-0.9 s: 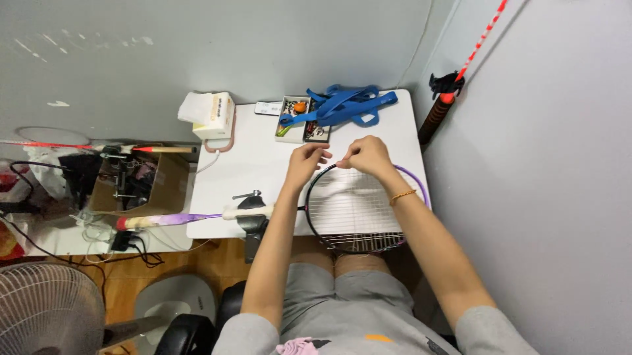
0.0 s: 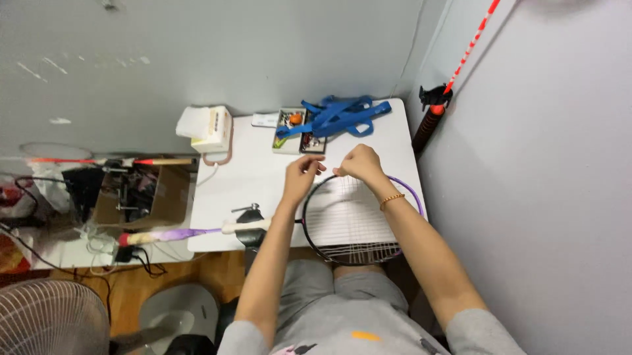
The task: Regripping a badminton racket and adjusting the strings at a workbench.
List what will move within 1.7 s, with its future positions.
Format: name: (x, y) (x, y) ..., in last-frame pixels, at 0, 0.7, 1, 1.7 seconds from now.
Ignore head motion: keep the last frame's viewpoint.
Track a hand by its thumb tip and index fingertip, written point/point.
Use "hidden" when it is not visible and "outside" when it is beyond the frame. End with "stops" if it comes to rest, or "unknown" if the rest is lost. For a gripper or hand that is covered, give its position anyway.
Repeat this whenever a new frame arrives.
thin white racket string: (330, 171) (331, 158) (331, 162) (327, 158)
left hand: (317, 162)/(324, 157) (333, 161)/(332, 163) (333, 158)/(334, 161) (324, 144)/(329, 147)
right hand: (336, 172)/(347, 170) (331, 154)/(340, 158) (332, 159)/(336, 161) (327, 166)/(334, 166)

